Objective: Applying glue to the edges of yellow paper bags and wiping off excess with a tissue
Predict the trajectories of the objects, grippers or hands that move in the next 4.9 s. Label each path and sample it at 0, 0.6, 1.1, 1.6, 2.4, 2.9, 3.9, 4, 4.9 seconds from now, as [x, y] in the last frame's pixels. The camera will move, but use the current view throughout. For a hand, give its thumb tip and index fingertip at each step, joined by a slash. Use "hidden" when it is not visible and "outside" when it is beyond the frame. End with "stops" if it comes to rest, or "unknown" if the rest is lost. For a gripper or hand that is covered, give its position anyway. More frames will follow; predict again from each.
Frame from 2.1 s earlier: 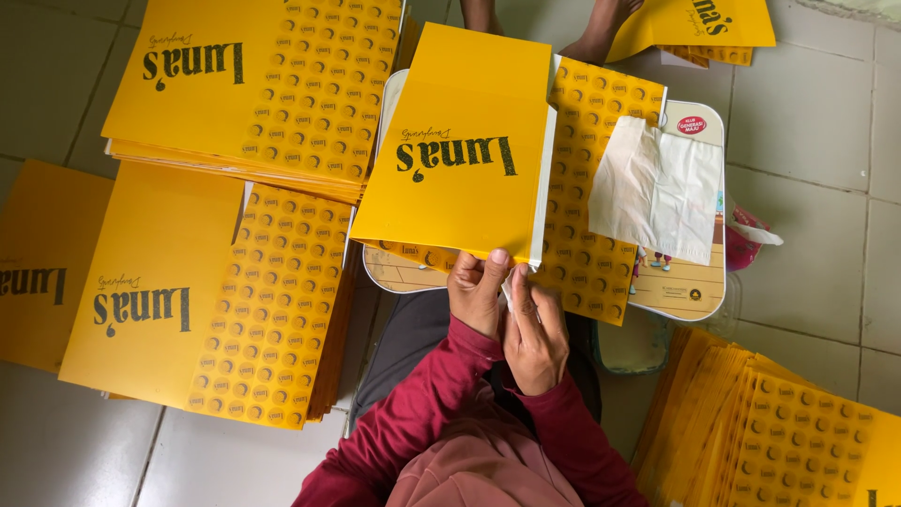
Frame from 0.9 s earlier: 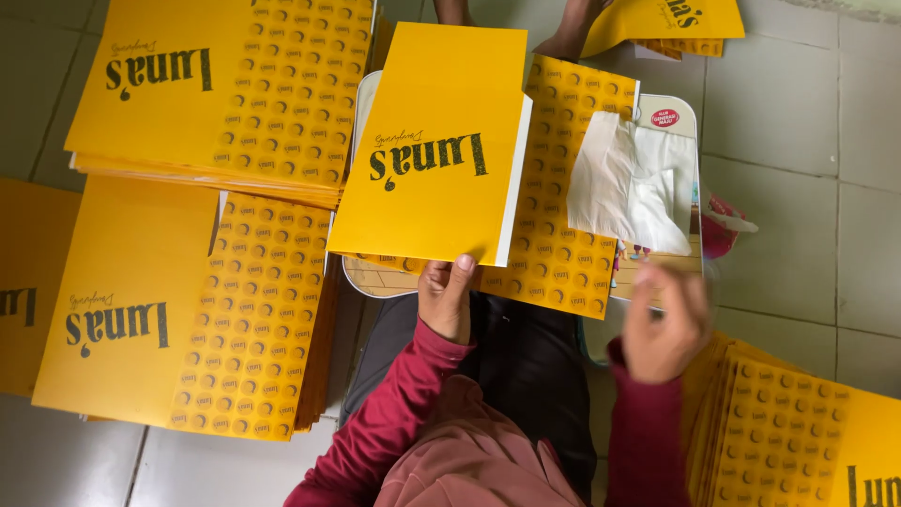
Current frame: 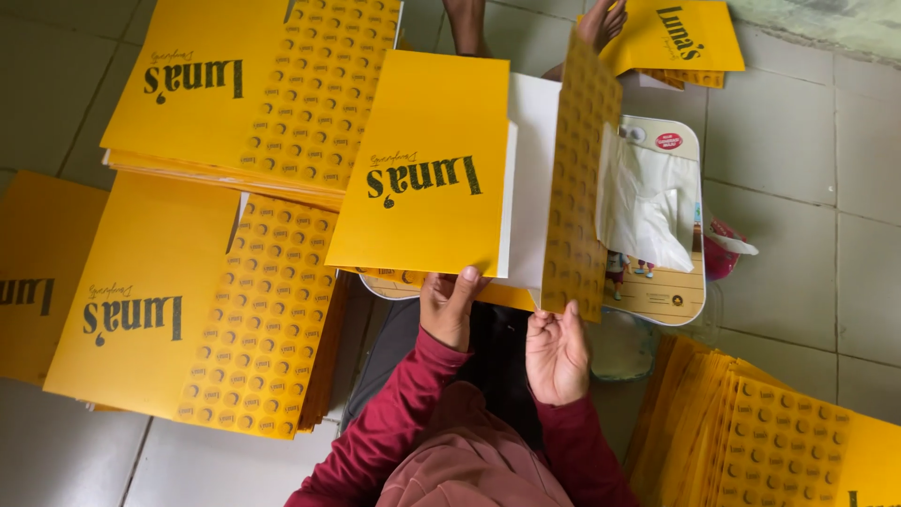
yellow Luna's paper bag: [481, 176] [482, 183] [487, 182] [485, 183] [484, 179] [485, 178] [494, 187] [492, 184] [501, 183]
left hand: [471, 271]/[464, 254] [485, 282]/[480, 264] [487, 285]/[486, 268] [491, 290]/[491, 277] [486, 284]/[485, 272] [488, 285]/[487, 274] [511, 225]/[513, 192] [516, 209]/[515, 184] [509, 206]/[510, 188]
right hand: [570, 309]/[568, 305] [565, 303]/[569, 277] [556, 294]/[565, 268] [544, 294]/[545, 280] [504, 288]/[499, 290] [507, 285]/[500, 288] [513, 286]/[507, 293] stops

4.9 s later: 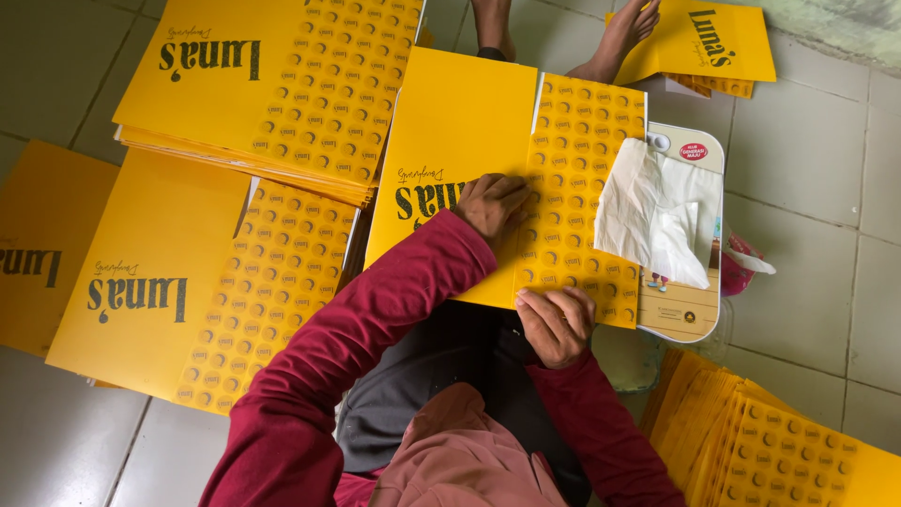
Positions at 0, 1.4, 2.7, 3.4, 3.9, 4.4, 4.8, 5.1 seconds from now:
large white tissue: [648, 208] [648, 208] [648, 208] [648, 208] [648, 208] [684, 247] [578, 236] [542, 249]
crumpled white tissue: [677, 245] [677, 245] [677, 245] [716, 217] [688, 142] [695, 136] stops
left hand: [521, 209]/[524, 191] [531, 244]/[525, 198] [526, 271]/[531, 196] [526, 279]/[536, 191] [526, 279]/[536, 190] [525, 277]/[532, 195] [528, 260]/[533, 194] [528, 234]/[535, 197]
right hand: [519, 300]/[513, 303] [519, 302]/[510, 299] [520, 311]/[515, 301] [712, 219]/[723, 212] [714, 153]/[705, 139] [728, 251]/[731, 248] [590, 274]/[573, 261] [542, 281]/[526, 266]

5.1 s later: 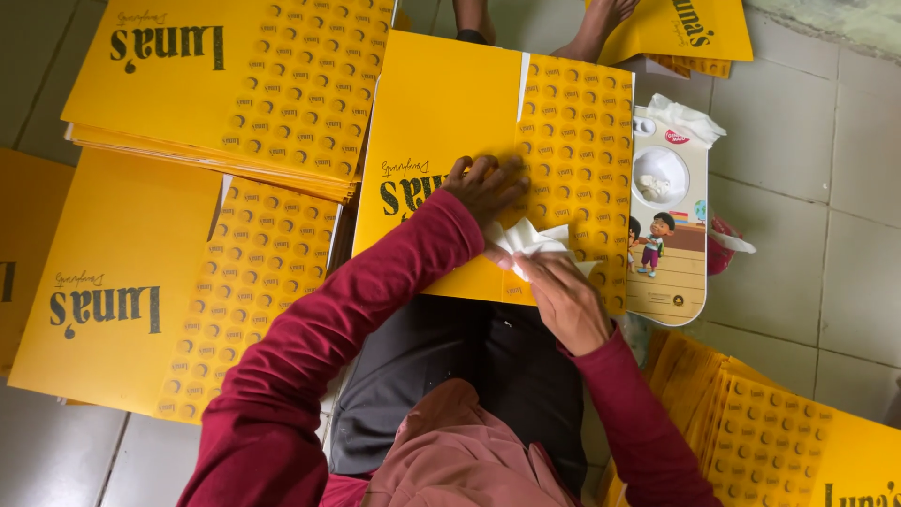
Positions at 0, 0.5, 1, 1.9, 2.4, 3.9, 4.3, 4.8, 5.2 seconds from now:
large white tissue: [538, 245] [550, 197] [539, 246] [542, 204] [543, 210] [577, 98] stops
left hand: [519, 225]/[524, 187] [519, 218]/[515, 166] [515, 218]/[518, 161] [504, 142]/[520, 123] [511, 137]/[523, 117] [505, 126]/[525, 103] [505, 124]/[524, 103] stops
right hand: [534, 272]/[517, 258] [532, 227]/[511, 215] [525, 281]/[507, 263] [524, 232]/[506, 211] [523, 238]/[507, 218] [581, 63]/[581, 52] [583, 58]/[582, 54] [571, 63]/[585, 65] [570, 65]/[582, 66]

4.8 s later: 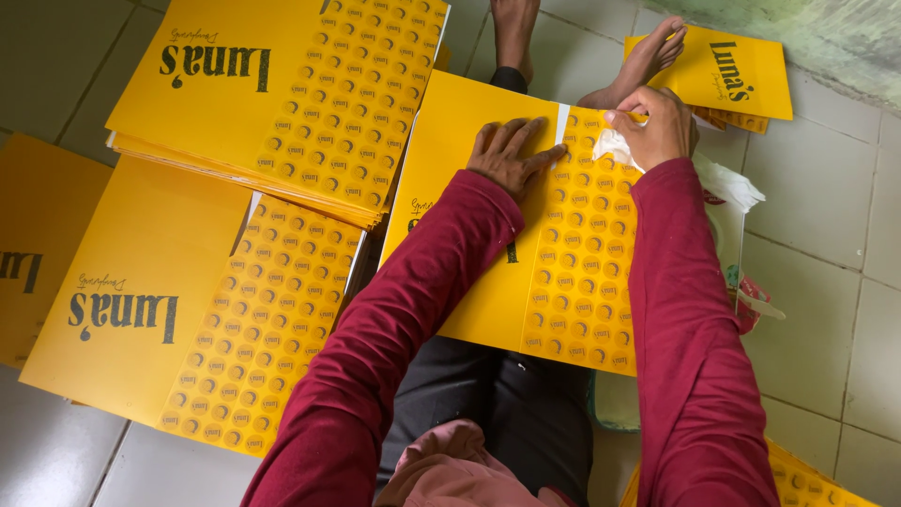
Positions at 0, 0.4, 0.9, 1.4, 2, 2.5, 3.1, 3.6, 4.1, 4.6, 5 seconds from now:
large white tissue: [615, 146] [613, 148] [569, 176] [562, 222] [573, 181] [547, 323] [546, 238] [567, 175] [556, 285] [549, 340] [554, 287]
left hand: [545, 168]/[564, 150] [544, 169]/[564, 152] [539, 173]/[551, 157] [545, 171]/[564, 151] [539, 170]/[548, 159] [545, 168]/[561, 151] stops
right hand: [609, 115]/[623, 118] [607, 116]/[619, 119] [567, 208]/[551, 197] [556, 252]/[540, 233] [563, 219]/[547, 186] [528, 342]/[517, 324] [533, 274]/[530, 246] [545, 196]/[545, 176] [529, 311]/[528, 286] [525, 359]/[516, 343] [521, 327]/[525, 288]

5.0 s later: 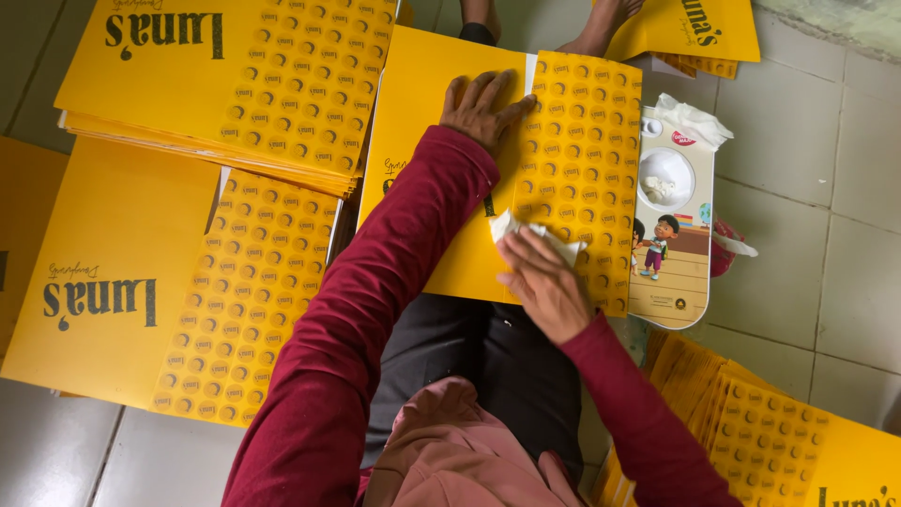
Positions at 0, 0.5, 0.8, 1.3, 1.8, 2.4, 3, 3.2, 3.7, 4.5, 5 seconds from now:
large white tissue: [532, 235] [547, 129] [550, 138] [529, 281] [533, 248] [550, 128] [521, 279] [523, 281] [542, 168] [533, 230] [538, 222]
left hand: [514, 130]/[533, 99] [512, 134]/[529, 104] [517, 129]/[531, 99] [508, 134]/[530, 99] [514, 132]/[533, 99] [514, 137]/[531, 99] [506, 133]/[529, 100] [506, 136]/[530, 101] [516, 129]/[531, 100] [507, 118]/[530, 97] [492, 159]/[531, 99]
right hand: [502, 277]/[504, 240] [518, 150]/[518, 136] [516, 170]/[516, 147] [500, 318]/[498, 287] [510, 277]/[504, 256] [516, 149]/[515, 129] [493, 311]/[493, 282] [499, 312]/[493, 285] [523, 200]/[511, 184] [514, 260]/[504, 236] [518, 247]/[504, 226]

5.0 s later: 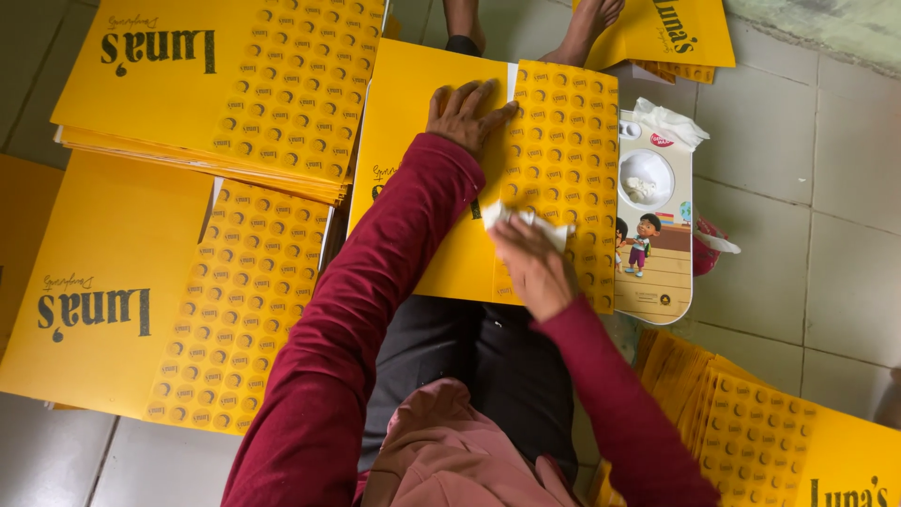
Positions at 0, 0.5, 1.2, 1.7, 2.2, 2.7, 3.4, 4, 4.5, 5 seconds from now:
yellow Luna's paper bag: [490, 175] [488, 177] [488, 185] [487, 184] [488, 186] [486, 185] [438, 263] [159, 345] [194, 306] [169, 310]
large white tissue: [524, 223] [538, 131] [701, 156] [633, 149] [644, 194] stops
left hand: [480, 164]/[515, 107] [470, 133]/[483, 116] [363, 266]/[343, 241] [355, 274]/[342, 253] [344, 272]/[340, 255] [353, 271]/[344, 253] [353, 334]/[348, 319] [31, 446]/[20, 445] [120, 360]/[70, 388] [154, 373]/[90, 375]
right hand: [507, 248]/[492, 229] [555, 155]/[539, 141] [685, 168]/[691, 151] [640, 168]/[640, 153] [659, 170]/[681, 124] [624, 244]/[635, 217] [580, 338]/[566, 321] [307, 426]/[311, 372] [291, 365]/[325, 313] [346, 370]/[346, 324]

